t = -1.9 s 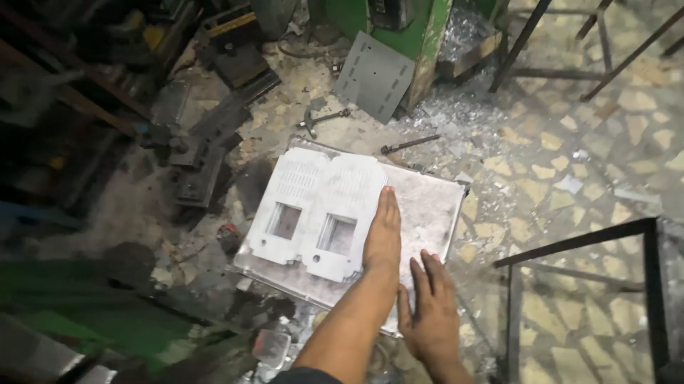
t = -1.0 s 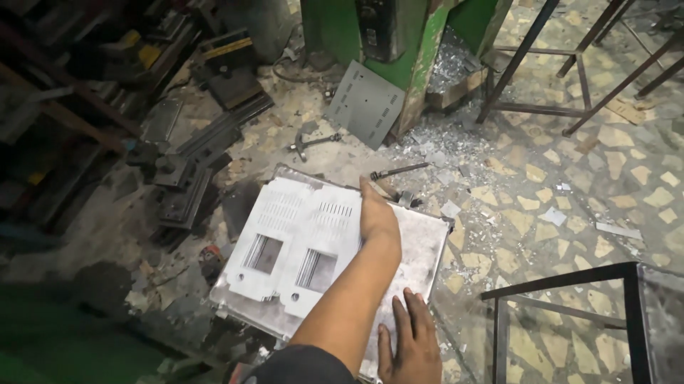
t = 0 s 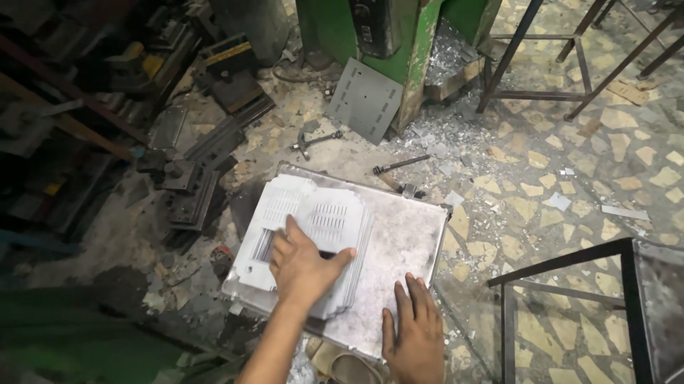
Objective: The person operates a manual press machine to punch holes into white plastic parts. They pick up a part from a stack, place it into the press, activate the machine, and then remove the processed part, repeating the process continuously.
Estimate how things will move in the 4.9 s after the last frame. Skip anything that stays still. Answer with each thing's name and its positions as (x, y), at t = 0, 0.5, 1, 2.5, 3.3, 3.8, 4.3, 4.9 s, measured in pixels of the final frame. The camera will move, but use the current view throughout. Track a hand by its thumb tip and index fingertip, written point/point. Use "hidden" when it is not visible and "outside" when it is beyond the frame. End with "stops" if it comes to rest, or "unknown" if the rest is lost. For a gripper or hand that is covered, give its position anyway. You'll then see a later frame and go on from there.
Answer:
stack of white notched plates: (326, 243) (340, 242) (328, 239) (292, 220) (297, 219) (295, 219) (293, 221) outside
left hand: (354, 253)/(282, 218) (363, 257)/(305, 218) (349, 251)/(287, 215) (315, 236)/(266, 195) (311, 264)/(285, 208) (279, 271)/(290, 252) (274, 271)/(290, 251) (347, 308)/(352, 253)
right hand: (388, 310)/(400, 283) (387, 303)/(401, 279) (390, 302)/(402, 280) (394, 298)/(407, 275) (398, 295)/(411, 272) stops

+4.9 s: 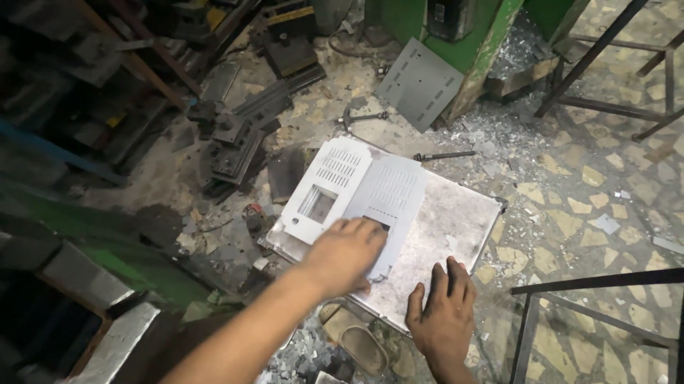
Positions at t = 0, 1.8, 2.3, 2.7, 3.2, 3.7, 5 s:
stack of white rectangular plates: hidden (93, 370) outside stops
left hand: (363, 289)/(380, 237) (58, 377)/(69, 382) outside outside outside outside outside

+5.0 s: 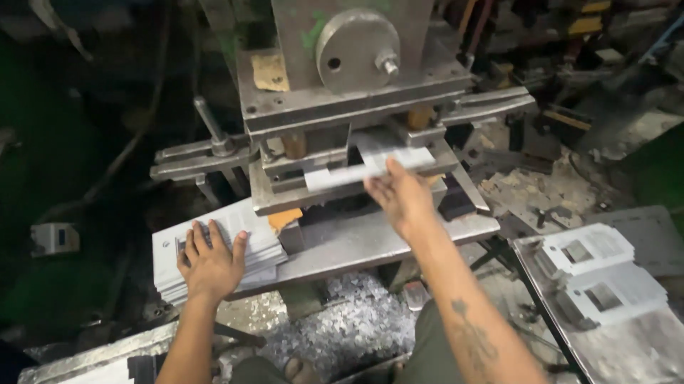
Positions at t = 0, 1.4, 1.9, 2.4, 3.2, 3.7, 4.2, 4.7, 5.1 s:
white slotted plate: (369, 167) (368, 143) (363, 146) (364, 148) (365, 238) (366, 245) (364, 255) stops
white slotted plate: hidden hidden hidden hidden hidden (163, 264) (359, 206) (362, 146) (374, 142)
left hand: (242, 238)/(208, 224) (241, 238)/(208, 225) (238, 241)/(205, 226) (238, 239)/(205, 225) (228, 239)/(196, 225) (99, 306)/(108, 305) (290, 236)/(304, 231) (245, 237)/(256, 234) (198, 260)/(140, 264)
right hand: (390, 169)/(385, 172) (369, 158)/(365, 155) (366, 160)/(363, 157) (367, 160)/(363, 156) (389, 254)/(387, 257) (388, 263)/(384, 280) (365, 249)/(355, 247) (361, 160)/(355, 162) (374, 156)/(368, 151)

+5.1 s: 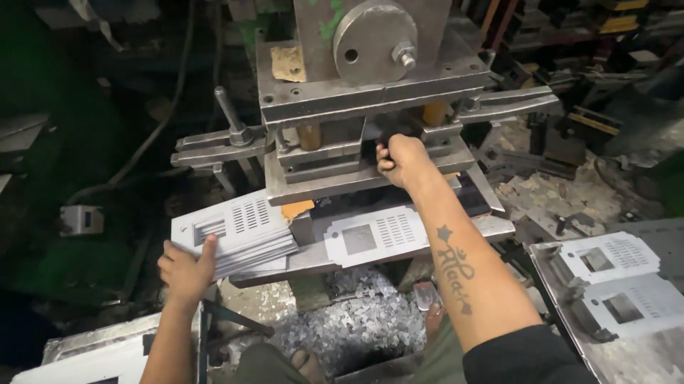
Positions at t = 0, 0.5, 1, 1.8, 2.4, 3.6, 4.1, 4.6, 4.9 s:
white slotted plate: (387, 133) (383, 134) (382, 135) (370, 190) (373, 232) stops
white slotted plate: hidden hidden hidden (213, 231) (289, 213) (379, 132) stops
left hand: (215, 241)/(162, 242) (218, 242)/(167, 243) (217, 242)/(166, 243) (166, 260)/(162, 263) (216, 255)/(228, 258) (239, 245)/(212, 229) stops
right hand: (387, 148)/(381, 143) (378, 149)/(374, 147) (378, 150)/(374, 146) (398, 210)/(392, 215) (389, 255)/(384, 266) (376, 147)/(374, 141) (384, 146)/(382, 140) (378, 146)/(375, 141) (378, 148)/(376, 142)

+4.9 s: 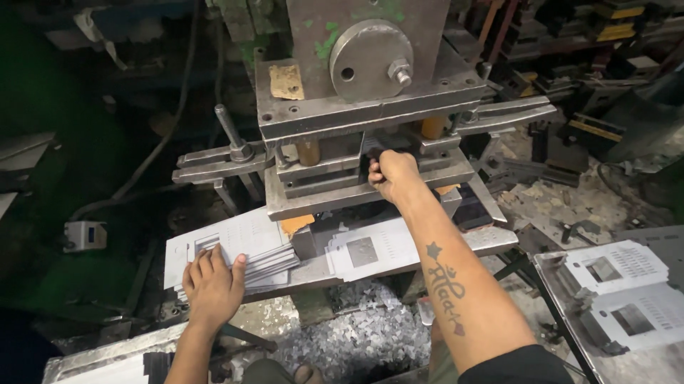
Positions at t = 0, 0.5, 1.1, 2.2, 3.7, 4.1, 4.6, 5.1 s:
white slotted plate: (383, 146) (380, 148) (371, 191) (373, 250) (373, 250) (373, 250) (373, 250) hidden
white slotted plate: hidden hidden hidden (386, 180) (379, 147) (379, 147) (375, 152) (385, 233)
left hand: (241, 261)/(214, 246) (241, 260)/(213, 246) (221, 258)/(189, 247) (296, 201)/(317, 197) (271, 283)/(218, 247) (271, 282)/(218, 246) (272, 282)/(218, 246) (173, 273)/(159, 279)
right hand: (378, 161)/(376, 154) (377, 157)/(375, 153) (397, 208)/(392, 214) (368, 194)/(357, 193) (373, 160)/(370, 162) (375, 164)/(370, 164) (376, 161)/(371, 160) (403, 257)/(399, 264)

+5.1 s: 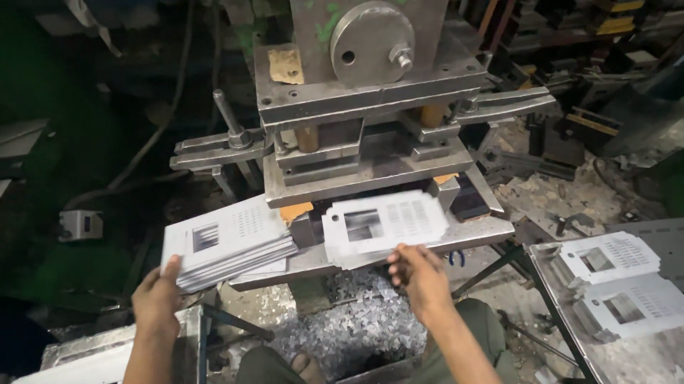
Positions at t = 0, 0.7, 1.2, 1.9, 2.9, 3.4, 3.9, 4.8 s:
white slotted plate: (385, 223) (374, 238) (374, 238) (374, 238) (374, 238) hidden hidden hidden
white slotted plate: (222, 233) (370, 189) (374, 139) (380, 139) (381, 137) (373, 234) stops
white slotted plate: hidden hidden hidden hidden (223, 229) (192, 257) (252, 241) (386, 141)
left hand: (174, 262)/(160, 269) (301, 214)/(314, 213) (252, 219)/(266, 217) (197, 251)/(172, 263) (165, 268)/(173, 269) (131, 308)/(147, 308) (173, 286)/(192, 283) (291, 293)/(304, 288)
right hand: (403, 246)/(399, 253) (374, 230)/(364, 227) (367, 155)/(362, 160) (379, 158)/(371, 152) (381, 148)/(376, 147) (404, 255)/(395, 265) (389, 271)/(378, 280) (384, 156)/(378, 157)

